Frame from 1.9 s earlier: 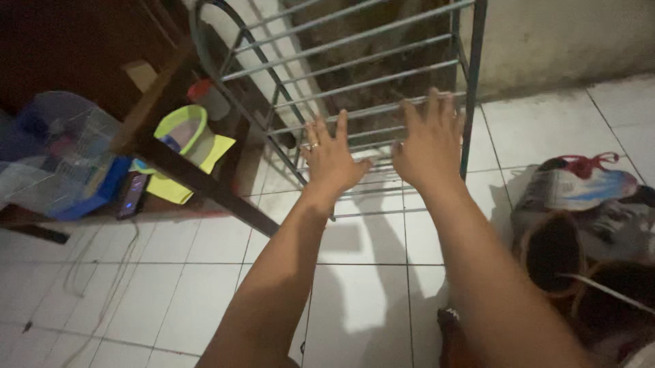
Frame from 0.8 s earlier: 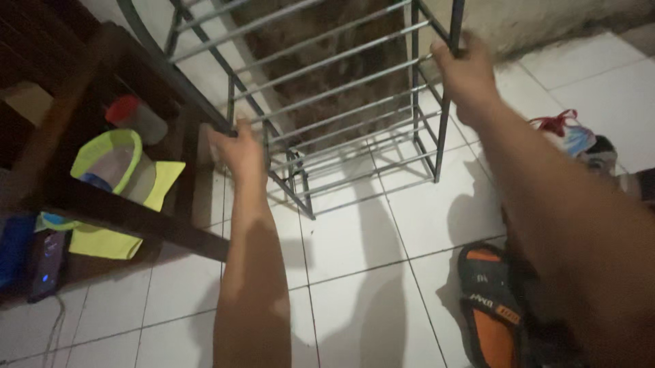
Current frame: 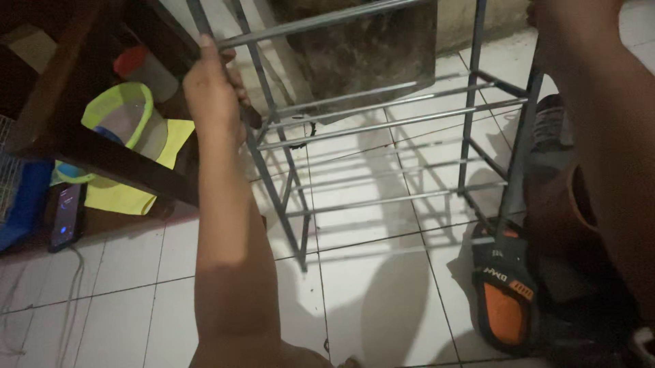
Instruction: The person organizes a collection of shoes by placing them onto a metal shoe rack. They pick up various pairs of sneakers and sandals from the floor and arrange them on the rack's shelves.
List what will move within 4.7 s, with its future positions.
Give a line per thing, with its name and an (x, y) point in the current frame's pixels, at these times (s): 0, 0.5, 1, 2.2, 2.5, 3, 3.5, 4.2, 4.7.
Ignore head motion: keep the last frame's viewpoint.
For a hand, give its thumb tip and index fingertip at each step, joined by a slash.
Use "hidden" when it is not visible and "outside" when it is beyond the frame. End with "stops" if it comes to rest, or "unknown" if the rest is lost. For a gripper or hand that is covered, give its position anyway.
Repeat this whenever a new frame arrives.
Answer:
metal shoe rack: (374, 112) (358, 60) (362, 36) outside stops
dark stained metal tray: (358, 51) (358, 51) (358, 51) (358, 51) (358, 51) (358, 51) (358, 51) outside outside
left hand: (203, 38)/(236, 57) (252, 80)/(242, 82) (266, 72)/(260, 85) (350, 31)/(332, 19) outside outside outside outside outside
right hand: outside (497, 6)/outside (501, 0)/(498, 14) outside outside outside outside outside outside

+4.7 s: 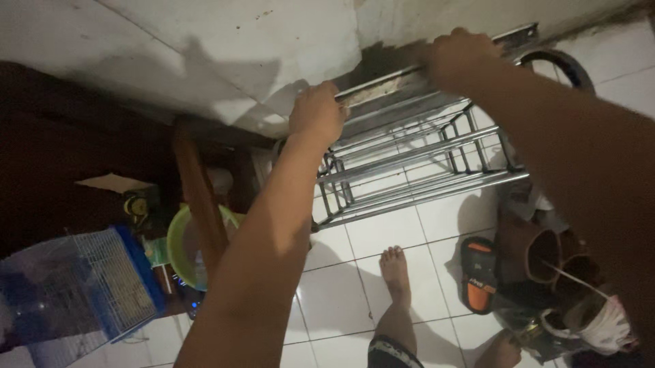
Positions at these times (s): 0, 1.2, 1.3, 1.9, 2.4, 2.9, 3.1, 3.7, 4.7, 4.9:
dark stained metal tray: (409, 94) (431, 60) (433, 54) (442, 35) (427, 36) (485, 88) (485, 88) (485, 88) (454, 61) (447, 58)
left hand: (346, 110)/(333, 94) (367, 59)/(349, 42) (366, 53)/(347, 37) (383, 45)/(362, 53) (395, 83)/(353, 43) (400, 136)/(365, 100) (401, 142)/(366, 106) (393, 117)/(357, 104) (386, 124)/(354, 107) (384, 135)/(355, 117)
right hand: (432, 76)/(423, 56) (503, 20)/(495, 3) unknown

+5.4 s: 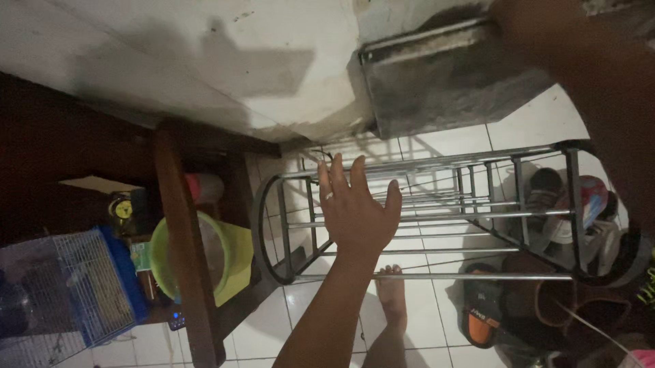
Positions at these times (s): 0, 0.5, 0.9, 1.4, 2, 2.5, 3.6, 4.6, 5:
metal shoe rack: (430, 213) (418, 213) (411, 214) (408, 209) (406, 174) (396, 179) (384, 171) (403, 291) (403, 291)
dark stained metal tray: (461, 77) (438, 82) (397, 93) (352, 93) (363, 80) (358, 95) (349, 101) stops
left hand: (393, 186)/(358, 160) (389, 185)/(354, 160) (387, 185)/(353, 159) (385, 184)/(353, 157) (377, 146)/(339, 132) (285, 97)/(248, 98) (233, 176)/(235, 182) (371, 234)/(331, 203) (373, 246)/(329, 215)
right hand: (488, 51)/(498, 39) (463, 45)/(469, 34) (397, 70)/(402, 60) (342, 74)/(325, 49) (370, 65)/(362, 47) (417, 53)/(429, 45) (489, 112)/(529, 65) (401, 232)/(421, 177) (403, 242)/(420, 188)

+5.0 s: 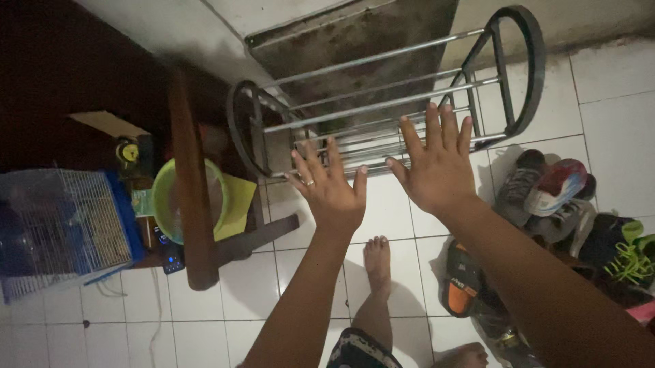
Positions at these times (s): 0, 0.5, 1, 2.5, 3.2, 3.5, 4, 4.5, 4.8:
left hand: (364, 168)/(330, 139) (375, 216)/(331, 191) (413, 227)/(388, 200) (488, 348)/(504, 343) outside/(482, 349) (475, 255)/(465, 225) (464, 244)/(459, 220) (457, 243)/(449, 216) (456, 244)/(449, 219)
right hand: (390, 162)/(407, 116) (414, 213)/(430, 169) (417, 232)/(429, 206) (475, 273)/(499, 254) (481, 273)/(504, 257) (481, 275)/(505, 260) (507, 282)/(532, 264) (521, 282)/(531, 277) (519, 279)/(526, 279)

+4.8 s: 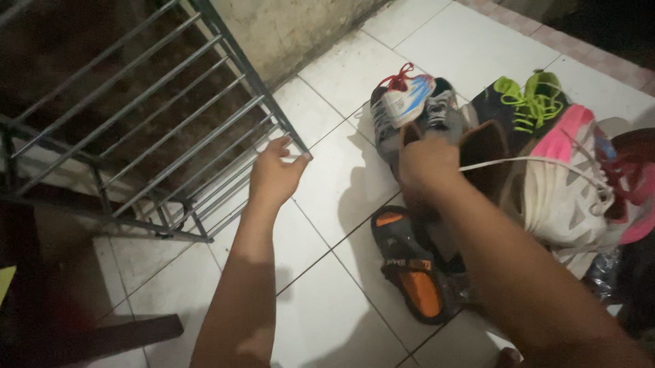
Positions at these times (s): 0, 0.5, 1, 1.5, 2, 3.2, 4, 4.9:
white and pink sneaker: (561, 184) (549, 189) (565, 183) (599, 199) (590, 116) (297, 114) (331, 142) (285, 151)
left hand: (308, 158)/(286, 140) (346, 165)/(324, 139) (442, 210)/(447, 179) (428, 191)/(434, 185) (432, 184)/(432, 169) (322, 156)/(337, 131) (322, 208)/(307, 183) (318, 154)/(314, 139)
right hand: (409, 158)/(419, 156) (498, 142)/(518, 128) (521, 142)/(550, 123) (553, 130)/(570, 104) (561, 61)/(585, 35) (375, 143)/(370, 88) (384, 140)/(375, 123) (328, 173)/(330, 143)

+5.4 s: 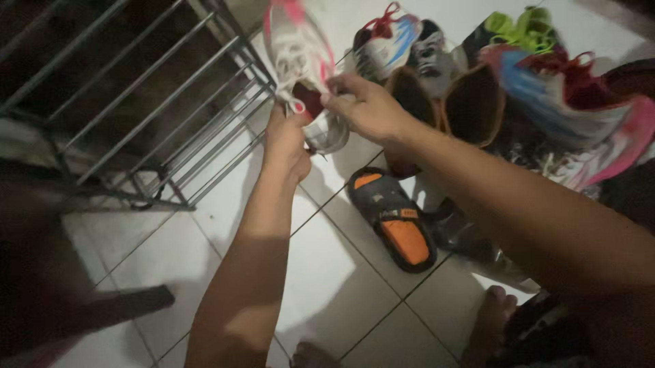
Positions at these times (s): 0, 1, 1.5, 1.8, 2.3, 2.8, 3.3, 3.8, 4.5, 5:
white and pink sneaker: (304, 72) (451, 64) (375, 87) (290, 131) (268, 174) (248, 220) (267, 216) (264, 204) (260, 204) (238, 210)
white and pink sneaker: (594, 158) (580, 167) (411, 162) (295, 159) (281, 215) (282, 187) (285, 178) (291, 181) (277, 182) (250, 185)
left hand: (313, 115)/(295, 83) (417, 116)/(416, 83) (330, 128)/(348, 115) (287, 177)/(296, 169) (272, 200)/(271, 187) (251, 222)/(245, 211) (285, 227)/(273, 229) (292, 233)/(281, 209) (311, 232)/(304, 220) (295, 235)/(283, 225)
right hand: (336, 100)/(338, 80) outside (370, 29)/(381, 21) (293, 106)/(311, 103) (284, 157)/(300, 170) (302, 233)/(308, 225) (311, 211)/(310, 207) (314, 218)/(309, 214) (316, 225)/(305, 215) (294, 234)/(279, 220)

